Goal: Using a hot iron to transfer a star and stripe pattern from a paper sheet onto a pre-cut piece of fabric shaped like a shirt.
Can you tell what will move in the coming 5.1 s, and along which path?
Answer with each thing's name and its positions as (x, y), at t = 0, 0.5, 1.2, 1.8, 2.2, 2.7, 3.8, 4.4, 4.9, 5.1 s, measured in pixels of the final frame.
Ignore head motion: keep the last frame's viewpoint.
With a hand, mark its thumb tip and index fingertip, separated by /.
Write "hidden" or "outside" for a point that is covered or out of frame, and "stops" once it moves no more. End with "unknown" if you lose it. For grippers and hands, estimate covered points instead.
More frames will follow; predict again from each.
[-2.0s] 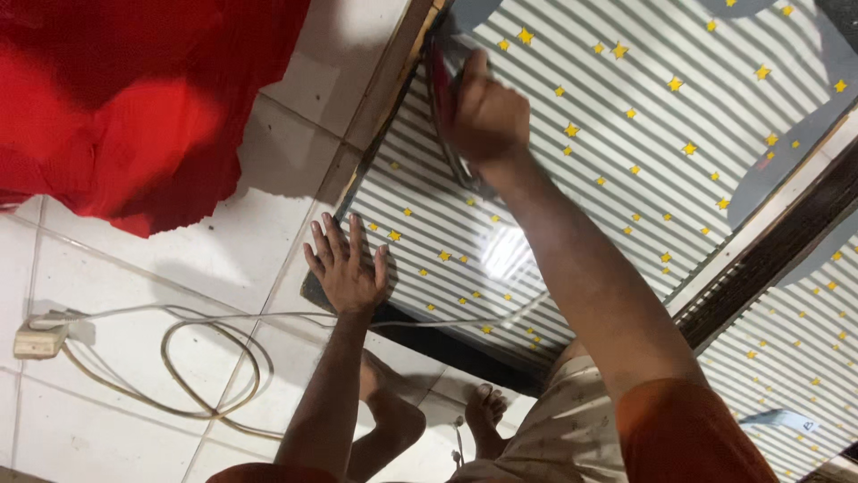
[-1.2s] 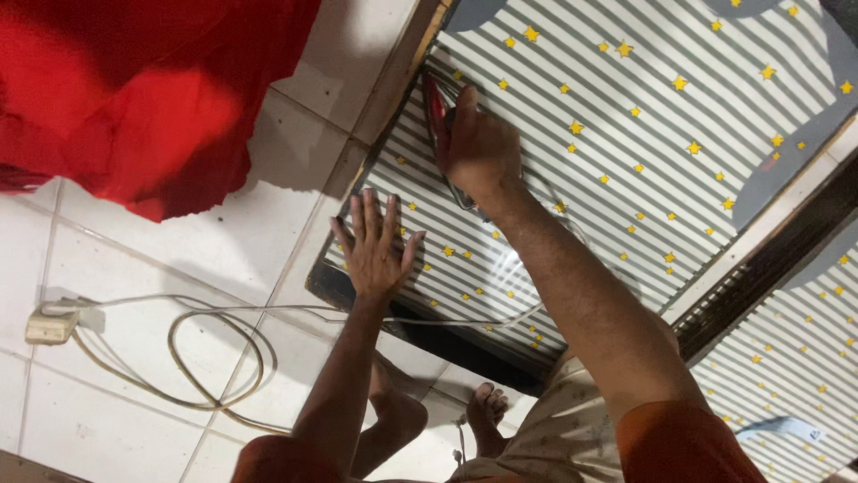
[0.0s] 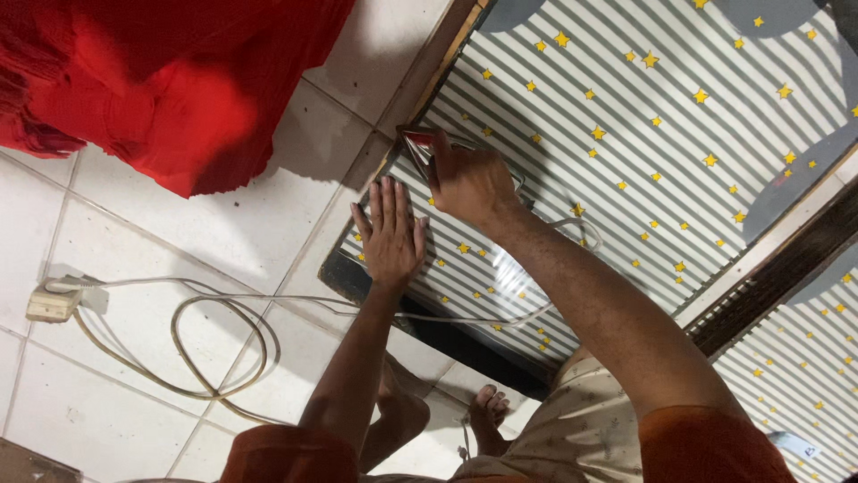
red and grey electric iron: (453, 169) (432, 129) (445, 159) (566, 201) (591, 189) (591, 187) (606, 179) (659, 221) (642, 254) (636, 257)
left hand: (423, 219)/(401, 184) (424, 221)/(401, 187) (417, 217)/(399, 183) (428, 218)/(405, 183) (439, 223)/(417, 186) (469, 238)/(456, 195) (528, 242)/(527, 193) (536, 244)/(538, 198) stops
right hand: (437, 165)/(436, 133) (424, 106)/(435, 108) (426, 149)/(432, 135) (566, 185)/(587, 178) (595, 164)/(615, 163) (590, 164)/(614, 164) (609, 155)/(635, 152) (669, 210)/(694, 203) (631, 250)/(650, 236) (620, 253)/(632, 241)

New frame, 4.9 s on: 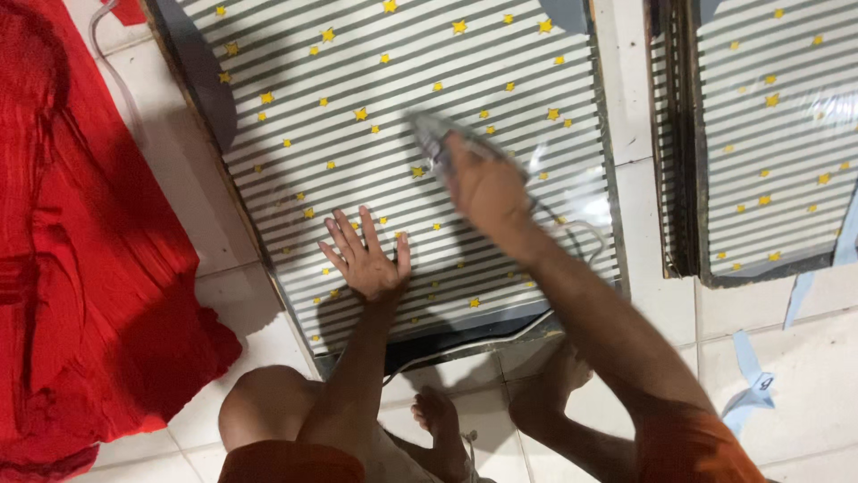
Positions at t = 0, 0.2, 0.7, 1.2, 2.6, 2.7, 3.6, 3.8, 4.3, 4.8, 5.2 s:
red and grey electric iron: (459, 166) (459, 172) (496, 138) (519, 117) (565, 112) (571, 97) (576, 141) (573, 138) (567, 137) (584, 183) (575, 196)
left hand: (402, 233)/(362, 208) (403, 233)/(363, 208) (402, 233)/(361, 208) (402, 236)/(361, 208) (405, 239)/(366, 214) (404, 236)/(366, 213) (406, 240)/(367, 211) (392, 239)/(366, 217) (501, 270)/(470, 241) (499, 267)/(469, 237) (487, 264)/(466, 236)
right hand: (444, 175)/(449, 147) (437, 186)/(445, 164) (485, 131)/(506, 115) (511, 106)/(538, 94) (567, 76)/(602, 38) (575, 74)/(604, 48) (572, 128)/(594, 116) (569, 125)/(591, 113) (568, 122)/(590, 95) (584, 177)/(595, 152) (574, 201)/(579, 173)

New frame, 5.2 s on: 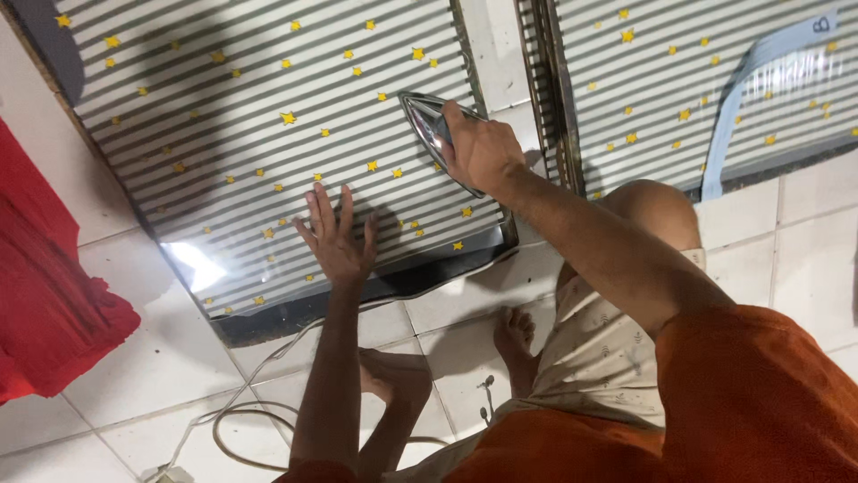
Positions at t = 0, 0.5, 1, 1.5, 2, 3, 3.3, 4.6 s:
red and grey electric iron: (446, 140) (443, 143) (445, 144) (439, 167) (438, 161) (348, 155) (351, 156) (306, 134)
left hand: (373, 215)/(345, 186) (405, 220)/(363, 191) (421, 216)/(369, 189) (423, 217)/(370, 189) (408, 230)/(354, 208) (402, 238)/(342, 222) (403, 239)/(343, 222) (325, 244)/(274, 242)
right hand: (444, 144)/(450, 117) (436, 146)/(445, 119) (438, 141)/(449, 115) (432, 168)/(432, 136) (432, 167)/(437, 140) (337, 157)/(339, 119) (339, 158)/(342, 122) (289, 128)/(296, 101)

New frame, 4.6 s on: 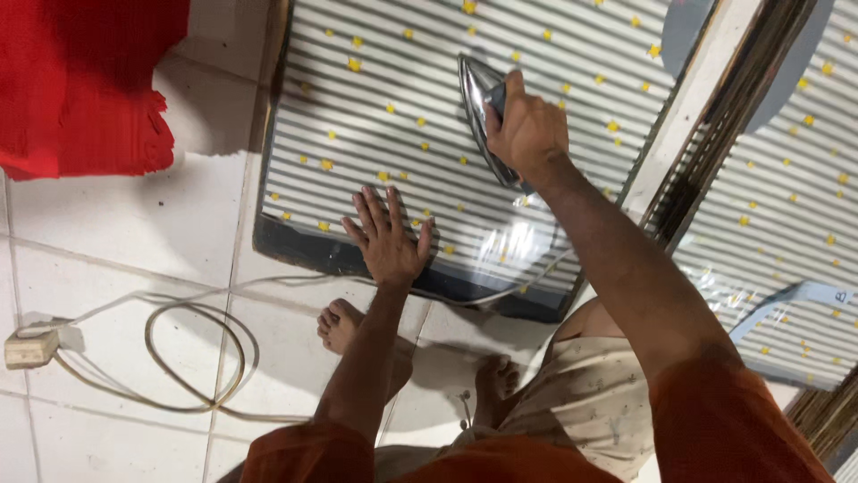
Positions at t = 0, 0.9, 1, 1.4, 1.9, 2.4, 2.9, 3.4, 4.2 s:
red and grey electric iron: (496, 121) (484, 96) (490, 58) (485, 52) (479, 53) (421, 82) (415, 77) (396, 92) (343, 67)
left hand: (431, 217)/(390, 186) (429, 218)/(387, 185) (430, 219)/(388, 186) (423, 220)/(383, 185) (386, 225)/(341, 147) (381, 228)/(339, 149) (332, 208)/(301, 137) (300, 243)/(292, 161) (296, 220)/(281, 154)
right hand: (487, 106)/(512, 89) (476, 80)/(498, 56) (475, 28)/outside (468, 19)/outside (465, 15)/outside (403, 54)/(427, 34) (395, 46)/(421, 22) (382, 71)/(401, 56) (317, 40)/(345, 24)

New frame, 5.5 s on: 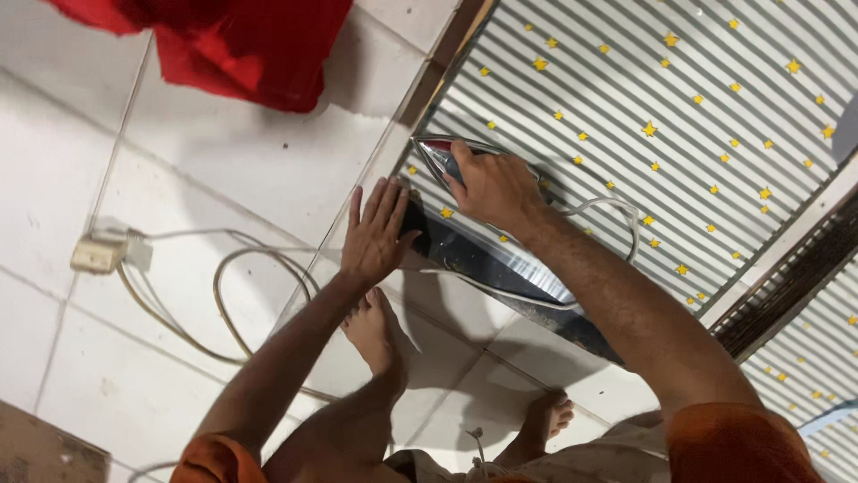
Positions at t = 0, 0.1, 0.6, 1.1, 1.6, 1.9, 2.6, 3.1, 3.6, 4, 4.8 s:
red and grey electric iron: (472, 170) (468, 173) (466, 191) (455, 200) (453, 203) (451, 202) (455, 204) (463, 202) (438, 183) (437, 184) (451, 198)
left hand: (421, 233)/(409, 188) (420, 238)/(410, 195) (430, 242)/(420, 203) (421, 243)/(403, 207) (410, 229)/(397, 188) (408, 225)/(398, 189) (423, 243)/(413, 214) (431, 244)/(423, 209) (427, 247)/(425, 208) (408, 232)/(403, 190) (406, 239)/(397, 191)
right hand: (454, 173)/(458, 145) (448, 178)/(453, 148) (444, 194)/(451, 168) (433, 209)/(438, 181) (432, 212)/(440, 189) (432, 211)/(441, 188) (434, 212)/(441, 192) (453, 203)/(457, 182) (422, 188)/(428, 160) (424, 188)/(427, 158) (432, 200)/(443, 180)

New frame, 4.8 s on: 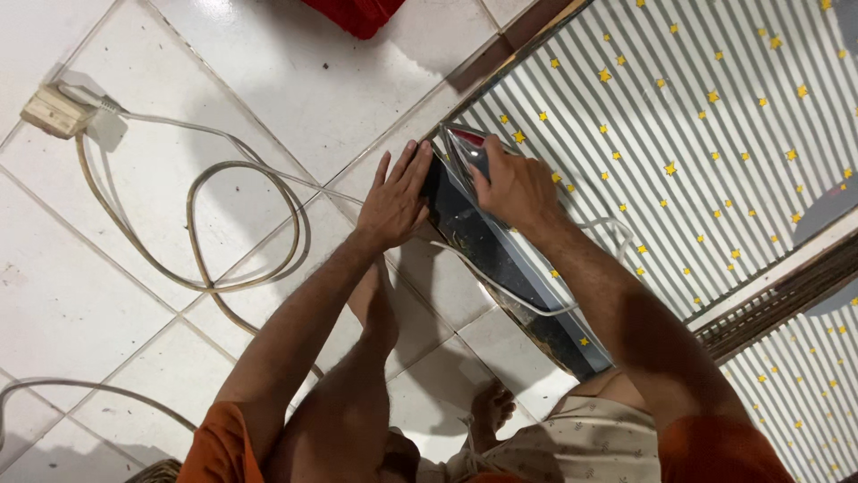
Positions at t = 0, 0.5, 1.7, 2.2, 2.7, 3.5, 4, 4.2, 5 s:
red and grey electric iron: (491, 172) (474, 155) (495, 179) (501, 182) (552, 225) (541, 222) (551, 231) (564, 245) (569, 262)
left hand: (425, 201)/(434, 150) (430, 203)/(431, 150) (440, 213)/(444, 177) (439, 214)/(443, 181) (454, 222)/(467, 184) (467, 227)/(480, 194) (462, 226)/(479, 194) stops
right hand: (472, 168)/(487, 152) (457, 154)/(471, 131) (478, 186)/(492, 164) (482, 186)/(493, 165) (535, 228)/(548, 208) (525, 221)/(539, 202) (539, 234)/(551, 212) (548, 249)/(563, 231) (552, 265)/(563, 244)

